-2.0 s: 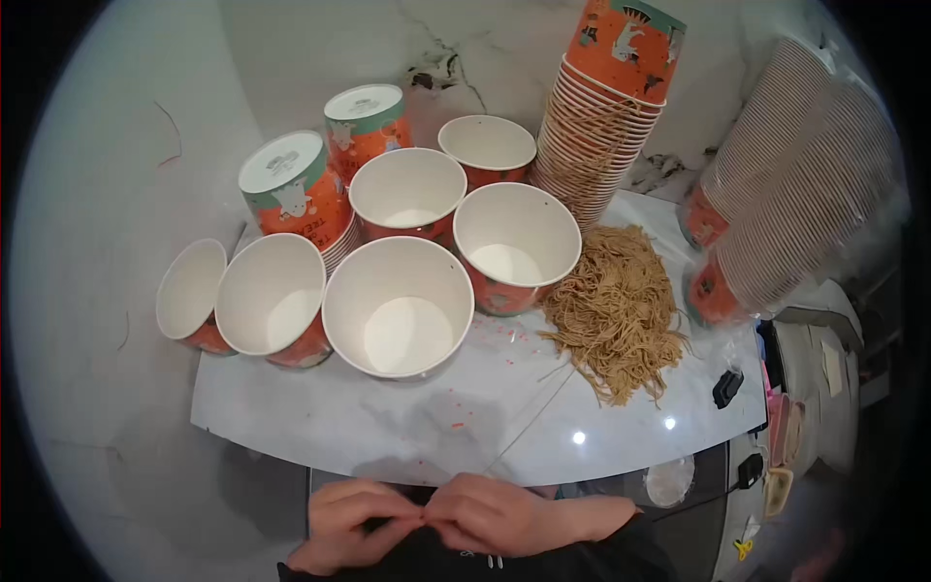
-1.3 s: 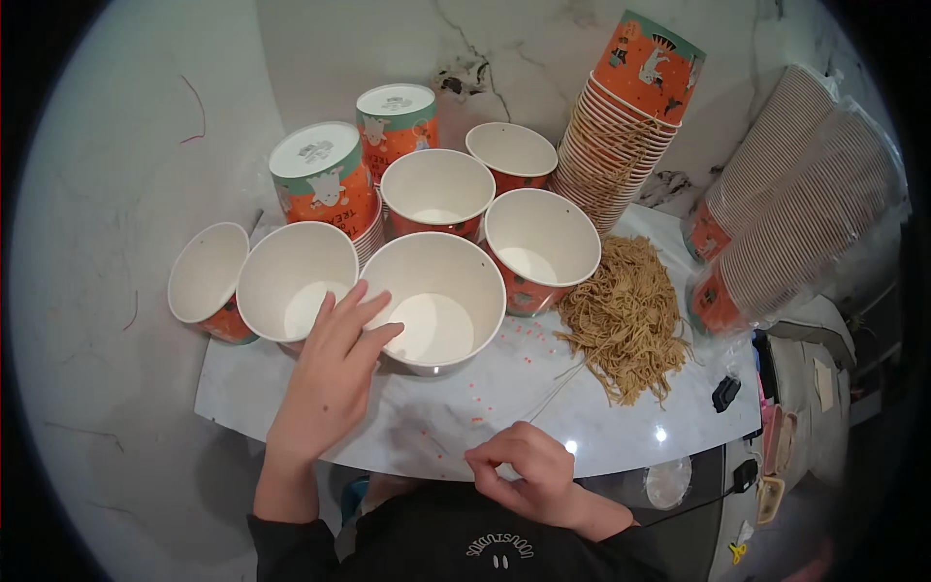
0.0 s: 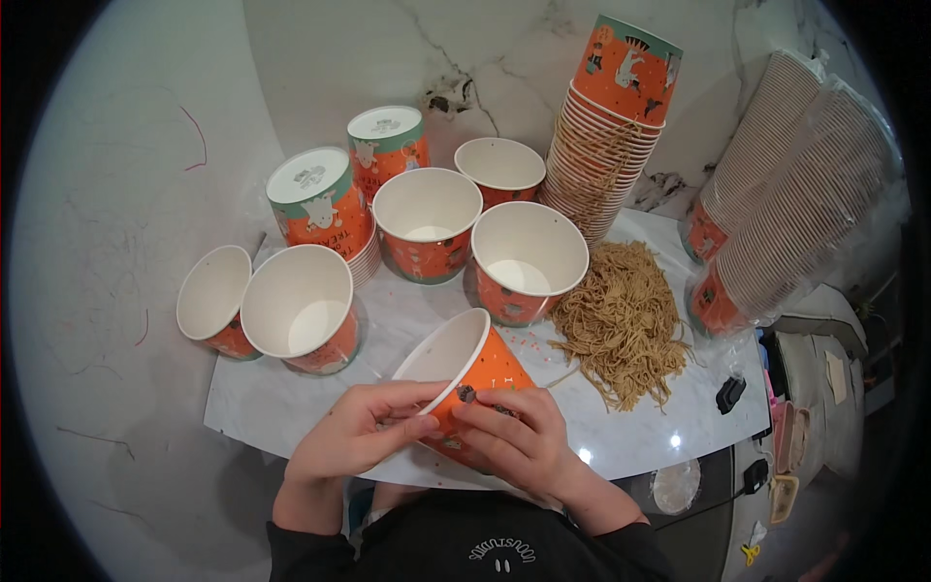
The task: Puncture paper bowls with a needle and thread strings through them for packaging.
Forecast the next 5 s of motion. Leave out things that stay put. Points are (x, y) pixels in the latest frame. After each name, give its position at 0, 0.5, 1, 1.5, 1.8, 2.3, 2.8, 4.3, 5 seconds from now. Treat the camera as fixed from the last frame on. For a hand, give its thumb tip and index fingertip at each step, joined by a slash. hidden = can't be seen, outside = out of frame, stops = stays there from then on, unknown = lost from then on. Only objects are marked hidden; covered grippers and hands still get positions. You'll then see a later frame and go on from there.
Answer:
orange printed paper bowl: (468, 381) (471, 385) (483, 426) (481, 433) (481, 434) (482, 449) (475, 410) (410, 485) (482, 434)
piece of tan twine: (554, 383) (550, 375) (556, 367) (548, 371) (549, 372) (523, 385) (492, 399) (424, 379) (443, 332)
left hand: (427, 430)/(450, 384) (447, 430)/(458, 385) (462, 427)/(470, 384) (460, 429)/(477, 386) (453, 412)/(475, 392) (467, 421)/(476, 416) (445, 421)/(444, 413) (444, 346)/(467, 366) (398, 295)/(419, 287)
right hand: (471, 449)/(462, 433) (473, 436)/(477, 420) (495, 407)/(492, 383) (496, 416)/(492, 388) (502, 423)/(490, 391) (515, 429)/(498, 400) (544, 377)/(533, 363) (388, 441)/(372, 431) (480, 342)/(479, 341)

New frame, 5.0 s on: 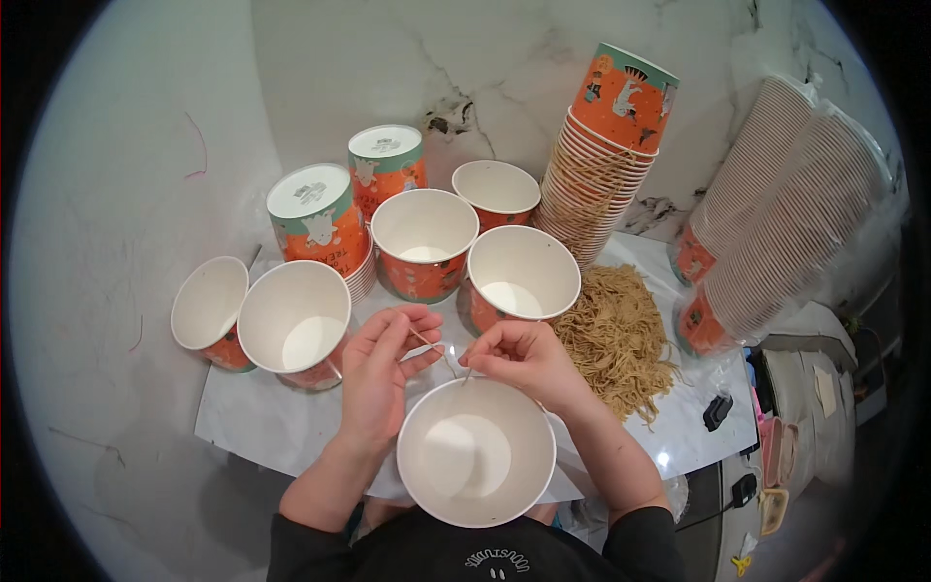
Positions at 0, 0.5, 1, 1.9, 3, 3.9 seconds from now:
piece of tan twine: (439, 352) (453, 344) (457, 360) (451, 355) (455, 361) (451, 368)
left hand: (396, 316)/(417, 308) (447, 300)/(459, 287) (442, 370)/(462, 323) (451, 364)/(442, 358) (445, 365)/(448, 359) (442, 353)/(447, 373)
right hand: (475, 363)/(473, 362) (462, 372)/(458, 368) (465, 361)/(465, 363) (458, 354)/(457, 341) (462, 362)/(460, 344) (458, 368)/(455, 358)

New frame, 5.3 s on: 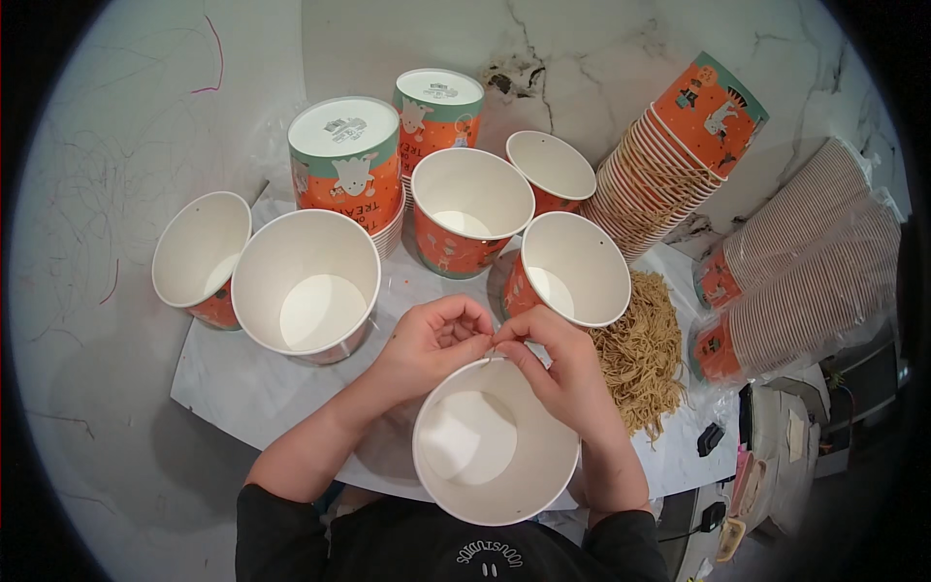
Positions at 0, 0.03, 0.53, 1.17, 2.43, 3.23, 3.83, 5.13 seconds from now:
orange printed paper bowl: (496, 441) (496, 441) (496, 435) (496, 437) (484, 438) (483, 445) (480, 449) (476, 451)
left hand: (490, 340)/(491, 333) (491, 339)/(491, 333) (493, 339)/(494, 330) (491, 339)/(489, 329) (476, 342)/(471, 342) (475, 323)/(478, 321) (475, 314)/(481, 316) (473, 335)/(478, 327)
right hand: (505, 349)/(506, 339) (505, 347)/(507, 336) (506, 341)/(510, 330) (504, 345)/(508, 336) (497, 357)/(504, 349) (501, 355)/(502, 352) (485, 333)/(476, 334) (485, 338)/(476, 347)

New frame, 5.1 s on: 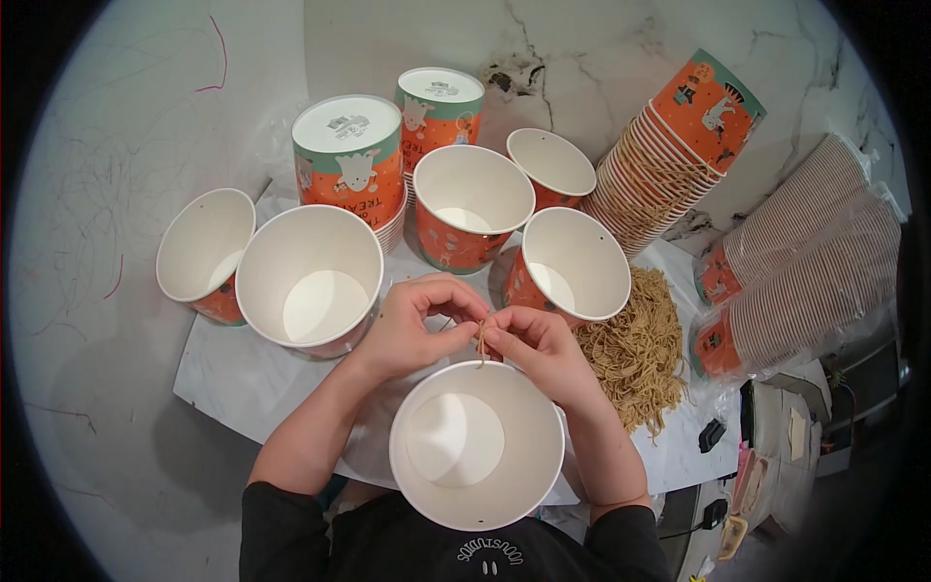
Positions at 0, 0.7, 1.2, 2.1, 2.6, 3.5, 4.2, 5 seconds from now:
orange printed paper bowl: (477, 444) (477, 444) (478, 442) (468, 456) (468, 460) (461, 408) (497, 430) (473, 384)
piece of tan twine: (482, 340) (484, 344) (479, 336) (478, 352) (499, 314) (527, 302) (547, 370) (557, 432)
left hand: (474, 328)/(479, 320) (475, 328)/(482, 314) (460, 299)/(454, 288) (479, 345)/(473, 332) (471, 346)/(470, 337) (441, 294)/(438, 283) (530, 375)/(525, 369) (483, 460)/(502, 419)
right hand: (486, 332)/(477, 340) (494, 335)/(488, 341) (489, 349)/(481, 349) (505, 300)/(466, 306) (577, 293)/(555, 301) (658, 300)/(661, 262) (559, 376)/(564, 349) (572, 444)/(574, 438)

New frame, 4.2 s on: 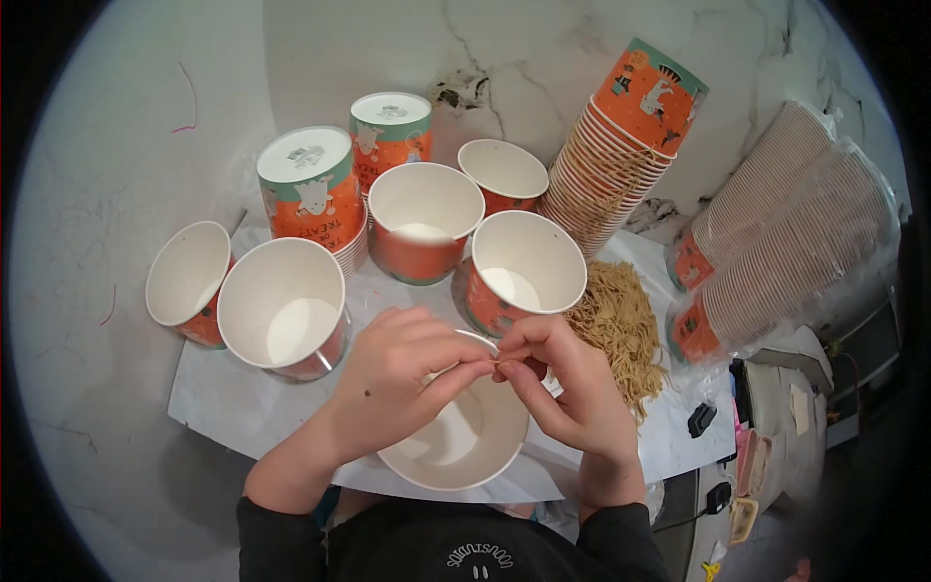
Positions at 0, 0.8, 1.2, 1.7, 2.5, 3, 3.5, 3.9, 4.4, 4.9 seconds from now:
orange printed paper bowl: (454, 422) (432, 383) (460, 402) (455, 426) (476, 464) (501, 488) (485, 483) (481, 486) (491, 468) (492, 464)
piece of tan twine: (496, 362) (510, 421) (469, 408) hidden hidden (478, 411) (463, 403) (461, 403) (459, 382) (469, 379)
left hand: (480, 368)/(476, 363) (449, 455)/(462, 414) (450, 440)/(444, 383) (434, 415)/(445, 385) (459, 426)/(460, 420) (470, 412)/(464, 401) (444, 410)/(442, 407) (453, 390)/(452, 390) (448, 390)/(444, 377) (459, 380)/(463, 369)
right hand: (508, 367)/(509, 340) (530, 433)/(525, 425) (485, 422)/(487, 409) (483, 424)/(480, 407) (504, 411)/(491, 393) (489, 425)/(487, 406) (486, 418)/(489, 407) (481, 409)/(478, 400) (477, 382)/(472, 370) (484, 386)/(484, 368)

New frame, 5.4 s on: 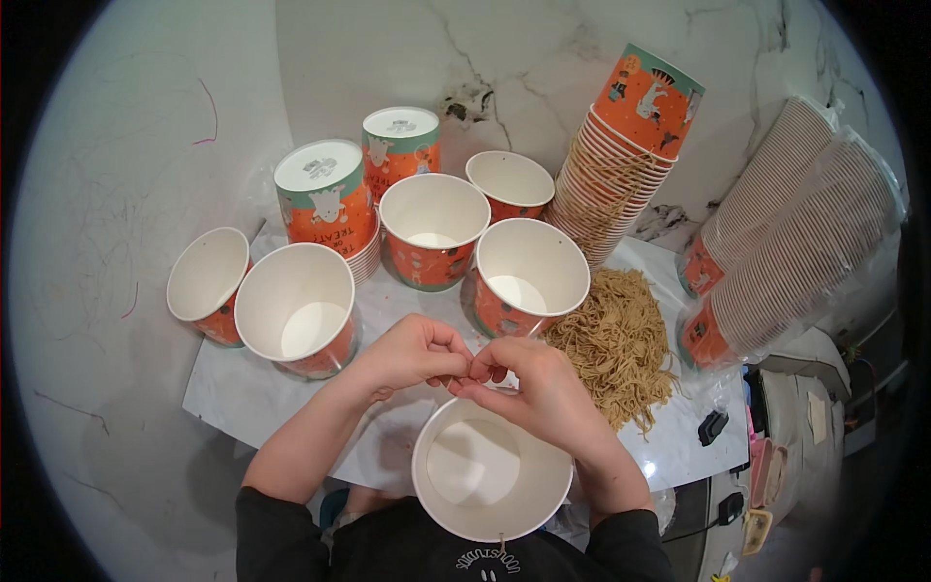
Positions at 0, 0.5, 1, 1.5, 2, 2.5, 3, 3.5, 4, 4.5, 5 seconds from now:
orange printed paper bowl: (492, 464) (485, 467) (483, 468) (481, 471) (474, 448) (470, 449) (470, 455) (472, 452) (478, 456) (475, 455) (469, 450)
piece of tan twine: (465, 380) (462, 381) (460, 387) (466, 391) (467, 363) (462, 365) (464, 368) (463, 371) (463, 371) (455, 372) (449, 363)
left hand: (463, 367)/(468, 370) (465, 367)/(467, 371) (456, 376)/(457, 373) (454, 390)/(463, 384) (458, 356)/(462, 348) (455, 360)/(456, 350) (458, 359)/(456, 355) (458, 362)/(455, 352) (451, 366)/(455, 363) (449, 361)/(454, 361) (437, 353)/(440, 358)
right hand: (470, 391)/(485, 378) (469, 387)/(483, 377) (474, 393)/(479, 382) (475, 397)/(481, 387) (472, 358)/(476, 354) (466, 361)/(467, 359) (472, 365)/(479, 356) (472, 372)/(479, 362) (467, 368)/(470, 366) stops

